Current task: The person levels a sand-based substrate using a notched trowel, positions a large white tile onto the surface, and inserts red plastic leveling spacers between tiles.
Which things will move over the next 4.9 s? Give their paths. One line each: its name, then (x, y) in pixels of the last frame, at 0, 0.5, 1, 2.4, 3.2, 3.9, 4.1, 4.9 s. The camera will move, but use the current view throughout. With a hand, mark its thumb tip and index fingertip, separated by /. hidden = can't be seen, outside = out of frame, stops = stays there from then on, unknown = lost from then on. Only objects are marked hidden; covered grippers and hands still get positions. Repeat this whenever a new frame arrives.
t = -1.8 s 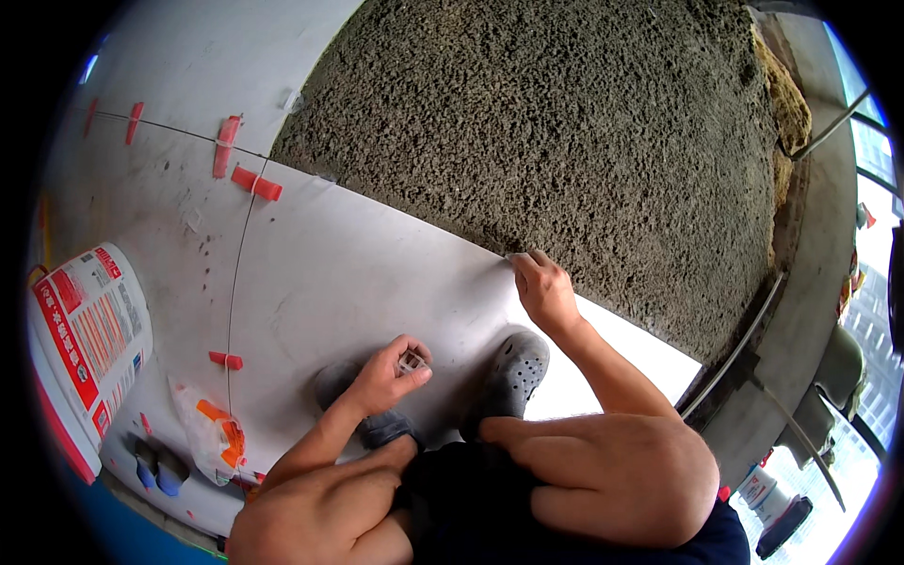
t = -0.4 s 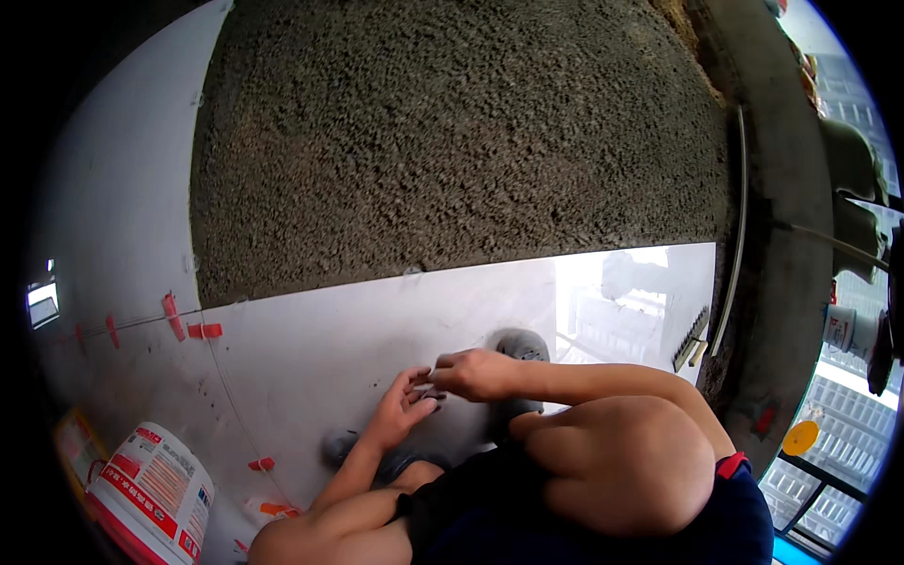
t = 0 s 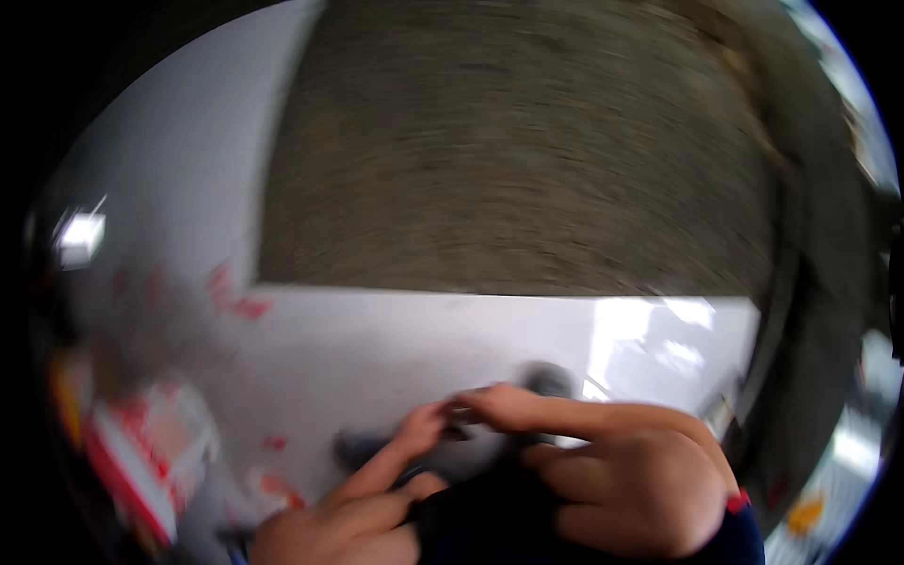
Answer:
handful of clear plastic leveling clips: (449, 421) hidden hidden hidden (513, 451) (517, 447) stops
left hand: (454, 409)/(470, 407) (435, 392)/(447, 390) (404, 410)/(406, 409) (527, 404)/(529, 398) (529, 449)/(523, 457) (533, 443)/(528, 454) (533, 442)/(528, 453) (530, 437)/(524, 446)
right hand: (478, 414)/(462, 402) (505, 385)/(510, 381) (483, 426)/(480, 421) (567, 391)/(570, 385) (628, 312)/(628, 311) (611, 302)/(615, 303) (611, 302)/(614, 304) (616, 295)/(619, 297)

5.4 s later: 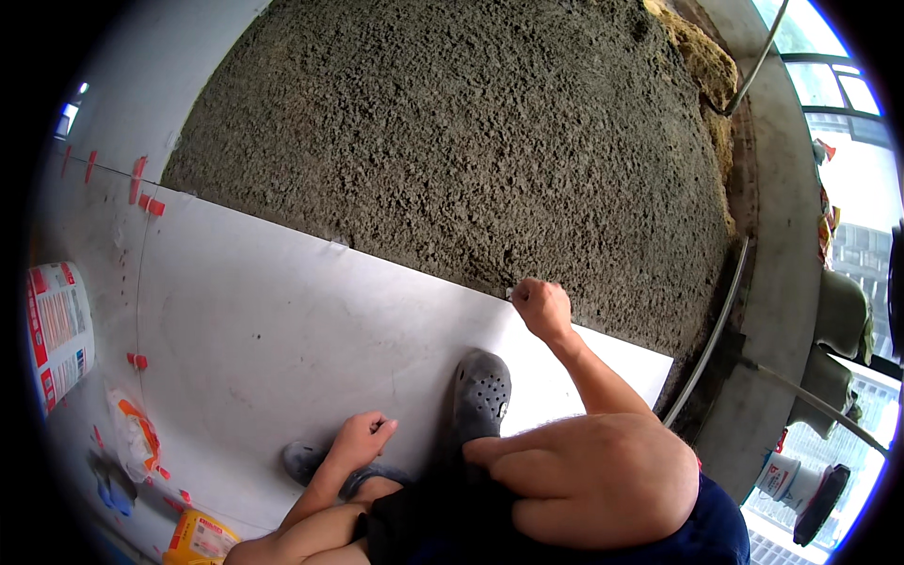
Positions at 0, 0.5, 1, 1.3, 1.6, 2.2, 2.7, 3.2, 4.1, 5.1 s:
clear plastic tile leveling clip: hidden hidden hidden hidden hidden hidden hidden hidden (573, 379) (602, 328)
handful of clear plastic leveling clips: (379, 425) (375, 423) (368, 418) (380, 411) (301, 440) (208, 466) (164, 474) (288, 447) (537, 385) (560, 394)
left hand: (395, 424)/(388, 435) (392, 422)/(386, 430) (386, 415)/(380, 423) (397, 410)/(390, 418) (403, 399)/(401, 405) (174, 455)/(167, 449) (167, 457)/(161, 458) (291, 449)/(285, 448) (552, 382)/(549, 379) (564, 398)/(563, 393)
right hand: (519, 293)/(523, 297) (511, 297)/(514, 299) (512, 299)/(506, 295) (512, 297)/(510, 297) (502, 296)/(486, 285) (485, 347)/(487, 333) (521, 377)/(523, 371) (524, 412)/(518, 412) (576, 388)/(572, 390) (604, 335)/(604, 332)

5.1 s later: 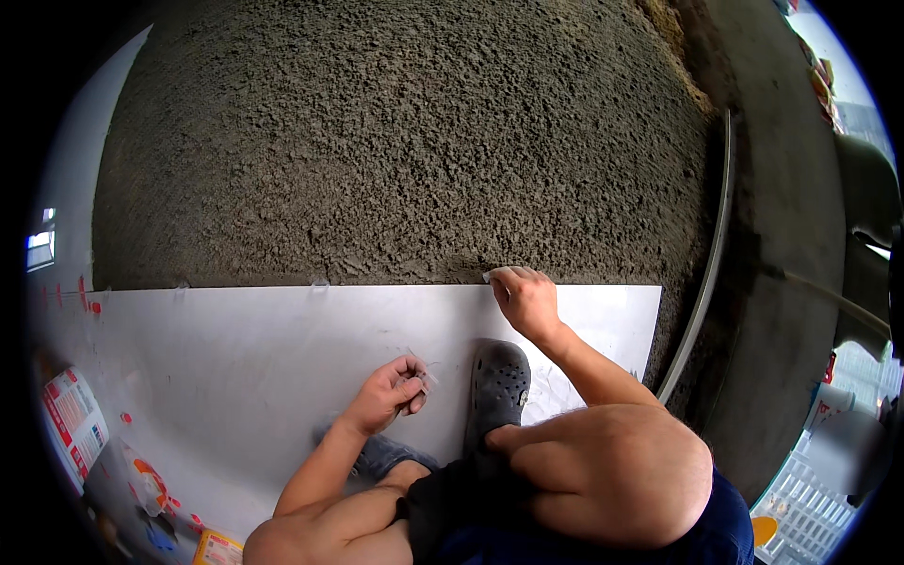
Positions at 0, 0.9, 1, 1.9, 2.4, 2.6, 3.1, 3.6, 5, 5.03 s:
clear plastic tile leveling clip: hidden hidden hidden (456, 390) (584, 290) (607, 280) (596, 283) (605, 280) (591, 284) (591, 284)
handful of clear plastic leveling clips: (417, 377) (419, 388) (415, 387) (427, 388) (390, 375) (389, 370) (389, 366) stops
left hand: (420, 381)/(424, 375) (425, 386)/(428, 386) (421, 386)/(425, 384) (446, 386)/(448, 381) (407, 371)/(407, 369) (406, 367)/(404, 366) (406, 363)/(404, 361) (412, 362)/(411, 358) stops
right hand: (500, 284)/(499, 281) (496, 285)/(496, 284) (494, 285)/(493, 285) (466, 387)/(457, 381) (584, 303)/(579, 286) (612, 283)/(613, 281) (605, 287)/(603, 287) (611, 282)/(611, 284) (599, 289)/(594, 289) (599, 289)/(594, 289)

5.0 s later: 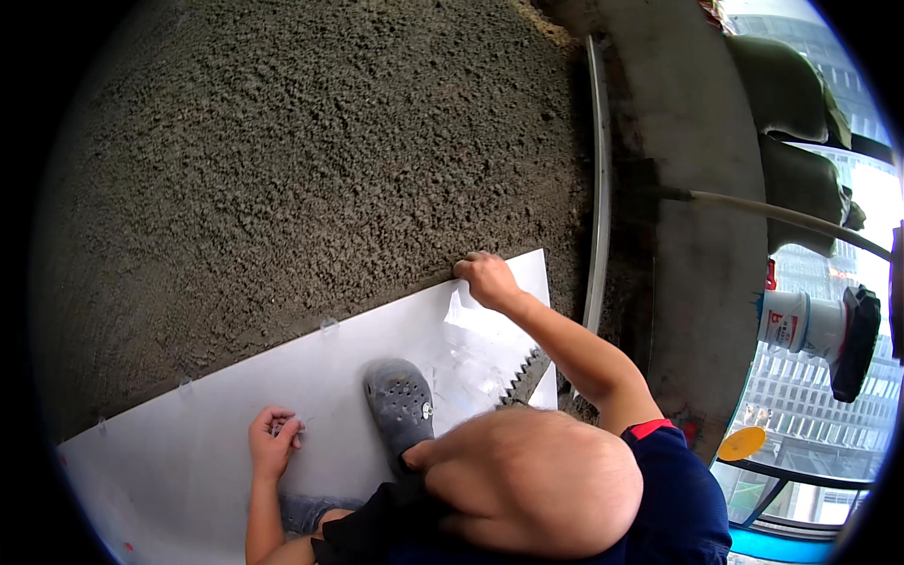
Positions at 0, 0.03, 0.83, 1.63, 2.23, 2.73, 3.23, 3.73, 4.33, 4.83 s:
clear plastic tile leveling clip: hidden hidden (349, 438) (536, 243) (527, 248) (530, 240) (529, 251) stops
handful of clear plastic leveling clips: (287, 427) (285, 426) (331, 430) (247, 438) (247, 441) (246, 443) (245, 441) (247, 442) (253, 435) (265, 424)
left hand: (296, 418)/(295, 413) (296, 418)/(295, 412) (345, 429)/(344, 413) (249, 421)/(254, 424) (248, 425)/(253, 430) (247, 426)/(253, 432) (247, 426)/(251, 430) (251, 428)/(254, 434) (256, 424)/(259, 427) (273, 414)/(277, 416)
right hand: (470, 274)/(465, 275) (470, 275)/(465, 276) (375, 397)/(372, 380) (539, 241)/(538, 239) (540, 251)/(530, 248) (545, 244)/(536, 244) (537, 256)/(533, 256) (515, 274)/(510, 259) (476, 281)/(467, 275) (487, 269)/(483, 267)

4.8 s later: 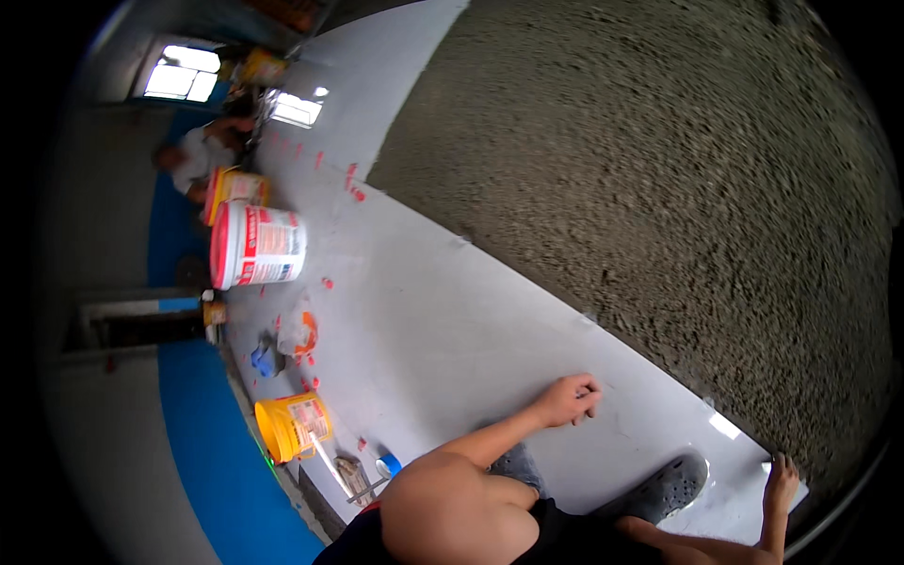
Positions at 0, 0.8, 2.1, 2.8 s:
right hand: (780, 465)/(780, 460) (780, 466)/(779, 464) (707, 413)/(705, 401) (712, 402)/(711, 403)

